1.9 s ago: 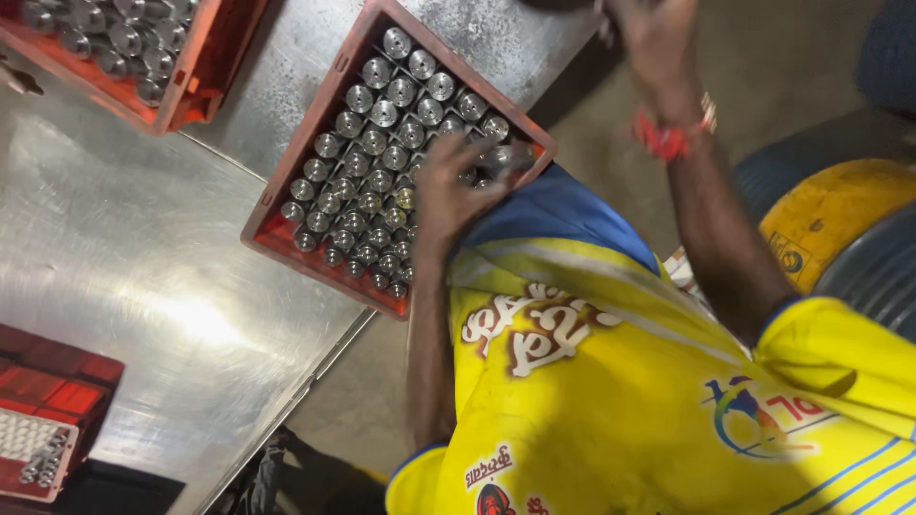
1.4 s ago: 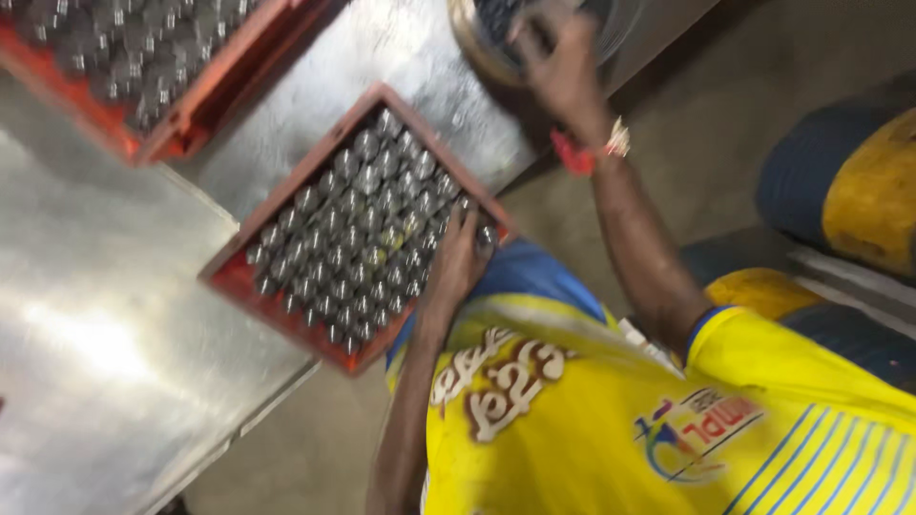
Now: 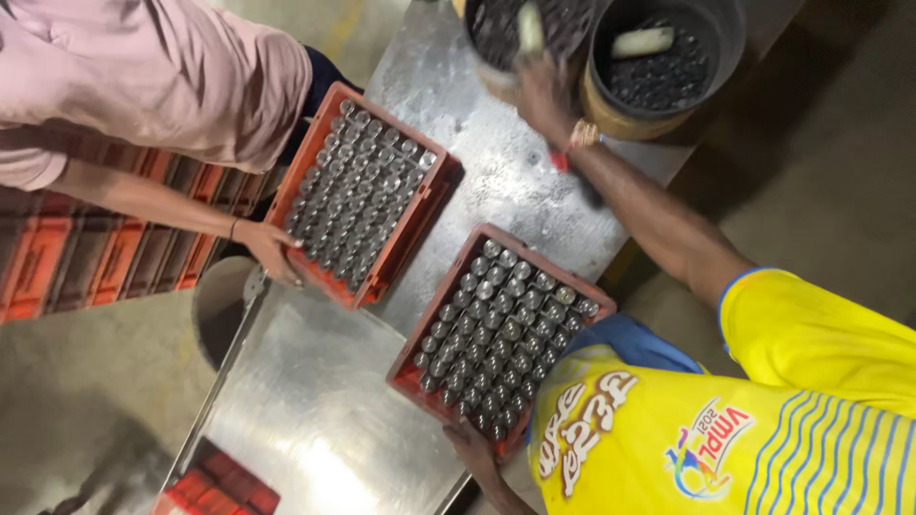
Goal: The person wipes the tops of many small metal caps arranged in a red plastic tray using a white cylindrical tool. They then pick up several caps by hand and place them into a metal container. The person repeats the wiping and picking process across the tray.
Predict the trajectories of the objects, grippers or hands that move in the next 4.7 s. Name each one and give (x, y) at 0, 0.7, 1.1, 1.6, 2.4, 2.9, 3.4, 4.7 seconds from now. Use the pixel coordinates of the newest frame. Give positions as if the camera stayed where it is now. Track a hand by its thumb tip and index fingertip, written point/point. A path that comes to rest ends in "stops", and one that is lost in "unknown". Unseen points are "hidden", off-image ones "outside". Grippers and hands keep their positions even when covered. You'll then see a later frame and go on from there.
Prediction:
small round metal container of dark caps: (527, 34) (515, 158) (528, 173) stops
handful of small dark caps: hidden hidden hidden hidden (516, 174) (510, 195) (455, 347) (420, 436)
left hand: (455, 399)/(427, 405) (465, 414)/(452, 414) (467, 414)/(456, 415) (465, 414)/(453, 416) (466, 415)/(443, 424) (472, 237)/(478, 213) (442, 339)/(448, 315) (399, 433)/(401, 415)
right hand: (498, 80)/(496, 45) (526, 209)/(525, 198) (470, 199)/(471, 157) (468, 196)/(481, 177) (502, 134)/(487, 156) (508, 157)/(495, 171) (441, 369)/(442, 365) (431, 484)/(423, 472)

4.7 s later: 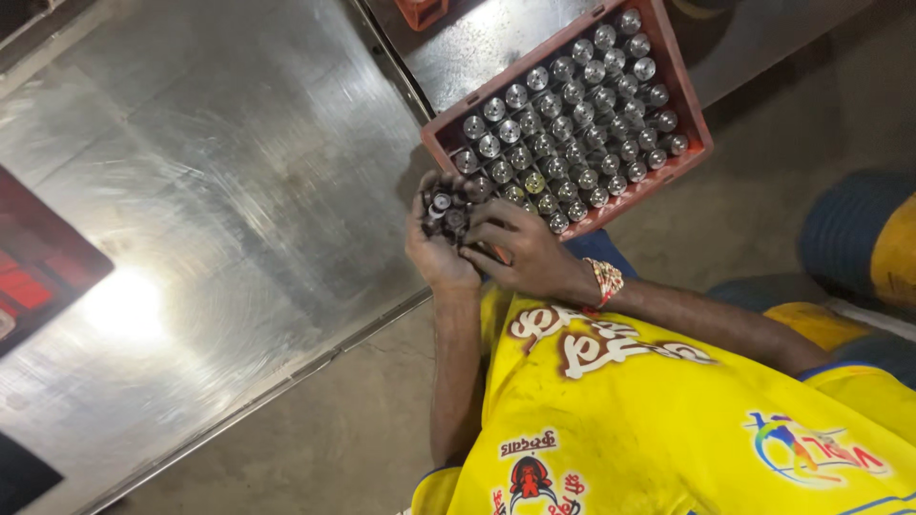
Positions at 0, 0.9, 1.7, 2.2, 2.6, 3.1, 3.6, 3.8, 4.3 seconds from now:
handful of small dark caps: (447, 210) (405, 251) (445, 210) (445, 214) (447, 203) (435, 205) (444, 199) (443, 195) (436, 205)
left hand: (415, 199)/(431, 176) (376, 250)/(380, 228) (417, 204)/(426, 181) (417, 210)/(424, 190) (435, 197)/(427, 176) (399, 197)/(406, 169) (410, 189)/(418, 161) (445, 189)/(424, 165) (412, 203)/(419, 181)
right hand: (470, 259)/(471, 242) (481, 144)/(476, 124) (483, 239)/(482, 222) (490, 118)/(494, 108) (488, 145)/(485, 131) (461, 207)/(451, 188) (477, 185)/(471, 171) (468, 183)/(465, 160) (506, 90)/(512, 78)

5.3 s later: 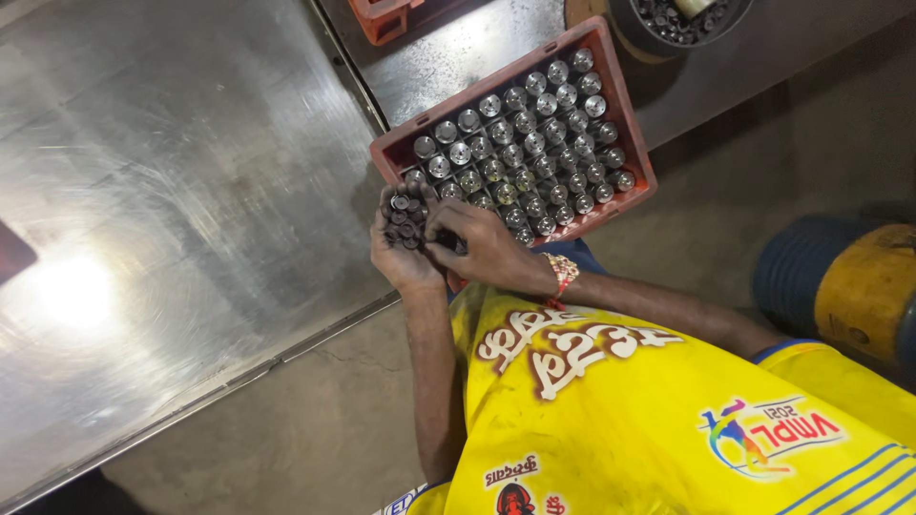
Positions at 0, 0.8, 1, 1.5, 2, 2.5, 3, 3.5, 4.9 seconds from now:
handful of small dark caps: (405, 216) (397, 220) (407, 214) (413, 215) (415, 213) (423, 222) (430, 218) (421, 216) (437, 219)
left hand: (378, 212)/(390, 189) (370, 214)/(380, 193) (378, 209)/(390, 183) (391, 214)/(405, 182) (390, 208)/(403, 181) (398, 205)/(411, 172) (406, 203)/(421, 174) (395, 204)/(409, 172) (412, 204)/(424, 173)
right hand: (433, 245)/(434, 231) (488, 147)/(489, 115) (465, 161)/(460, 148) (439, 229)/(441, 215) (511, 117)/(516, 96) (442, 197)/(432, 180) (535, 91)/(548, 80) (486, 154)/(485, 149) (487, 166)/(489, 157)

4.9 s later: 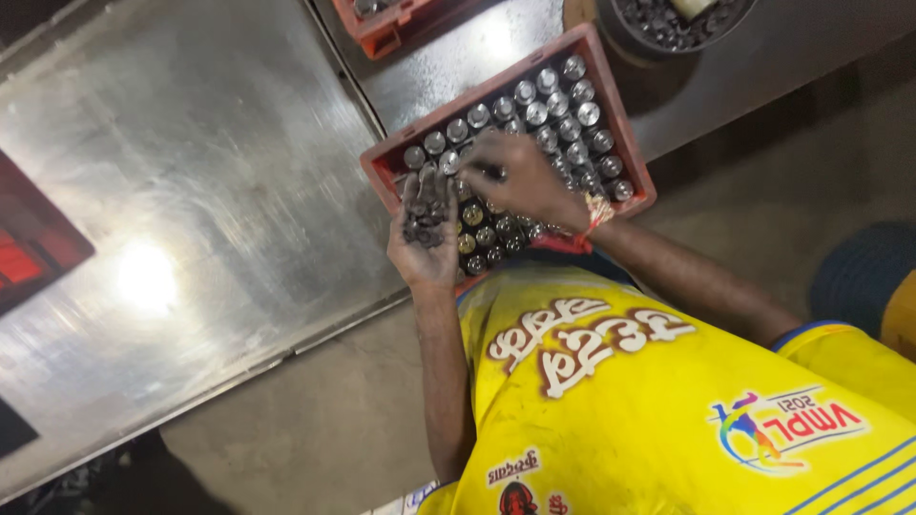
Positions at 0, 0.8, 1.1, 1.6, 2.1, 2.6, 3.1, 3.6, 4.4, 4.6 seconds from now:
handful of small dark caps: (425, 220) (442, 222) (444, 219) (448, 223) (434, 228) (431, 223) (405, 258) (369, 276) (374, 269) (374, 269)
left hand: (402, 207)/(413, 177) (425, 203)/(439, 169) (425, 204)/(440, 171) (431, 205)/(451, 177) (414, 212)/(430, 185) (408, 207)/(423, 181) (381, 245)/(394, 218) (346, 268)/(354, 243) (352, 261)/(362, 233) (352, 259)/(362, 233)
right hand: (468, 171)/(470, 162) (456, 202)/(452, 186) (469, 194)/(460, 179) (542, 109)/(546, 101) (592, 98)/(583, 70) (545, 119)/(547, 101) (426, 271)/(421, 252) (419, 207)/(409, 192) (430, 203)/(434, 195) (430, 178)/(436, 168)

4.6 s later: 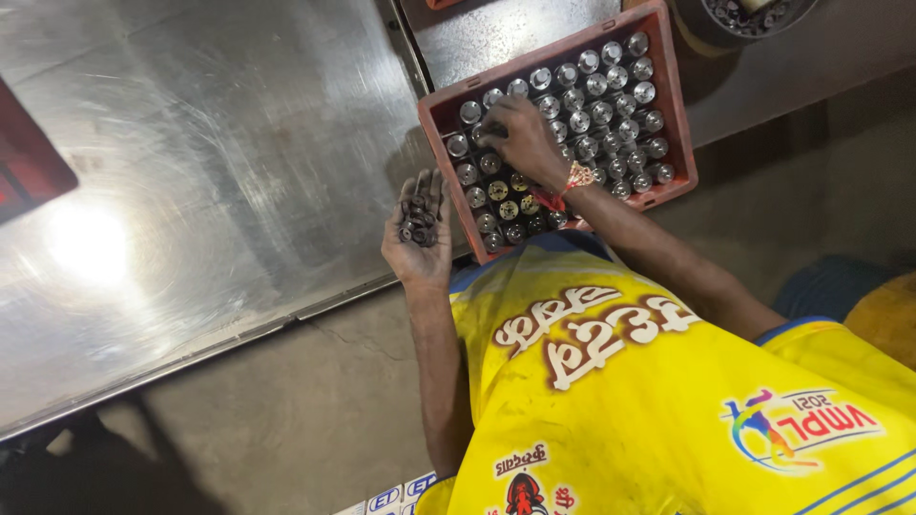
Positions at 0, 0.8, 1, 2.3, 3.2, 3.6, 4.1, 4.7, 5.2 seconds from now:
handful of small dark caps: (418, 222) (426, 221) (437, 217) (442, 218) (438, 221) (437, 224) (454, 221) (468, 207) (482, 202)
left hand: (396, 208)/(410, 182) (407, 202)/(427, 170) (416, 198)/(441, 167) (423, 197)/(444, 169) (419, 202)/(448, 173) (420, 203)/(446, 178) (439, 200)/(466, 175) (450, 189)/(475, 161) (467, 177)/(494, 149)
right hand: (479, 139)/(487, 128) (460, 202)/(461, 187) (471, 205)/(469, 187) (464, 196)/(460, 183) (530, 103)/(531, 98) (477, 163)/(479, 152) (528, 133)/(526, 126) (537, 128)/(535, 107) (529, 166)/(534, 148)

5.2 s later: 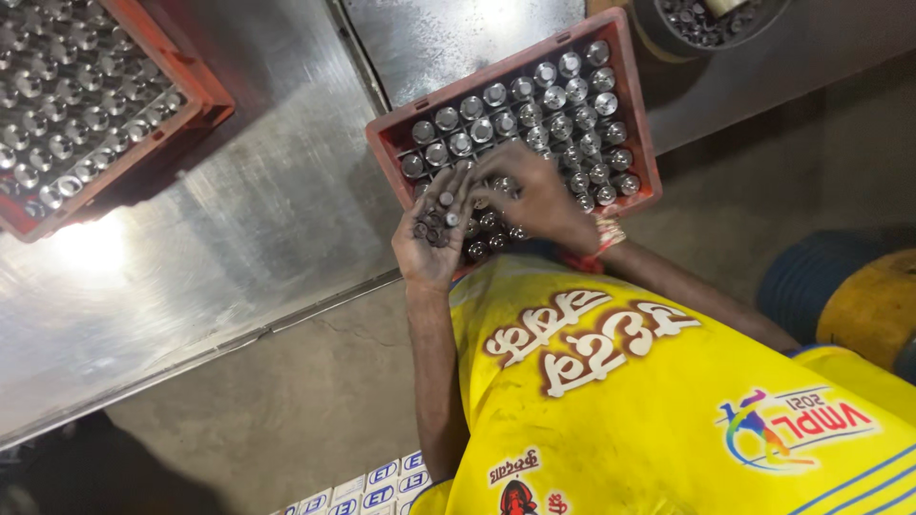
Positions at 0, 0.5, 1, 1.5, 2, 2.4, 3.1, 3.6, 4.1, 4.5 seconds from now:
handful of small dark caps: (437, 225) (435, 218) (427, 222) (432, 222) (448, 226) (444, 222) (455, 202) (454, 196) (452, 210) (447, 214)
left hand: (420, 201)/(447, 171) (417, 195)/(447, 171) (411, 199)/(440, 175) (411, 201)/(440, 169) (432, 203)/(460, 176) (433, 198)/(459, 179) (442, 156)/(482, 141) (443, 153)/(455, 135) (444, 183)/(461, 159) (434, 193)/(458, 173)
right hand: (477, 193)/(481, 176) (531, 129)/(535, 120) (532, 129)/(534, 116) (488, 179)/(495, 173) (483, 207)/(483, 191) (553, 114)/(559, 105) (523, 125)/(525, 117) (472, 178)/(456, 165) (520, 173)/(521, 156) (566, 98)/(575, 87)

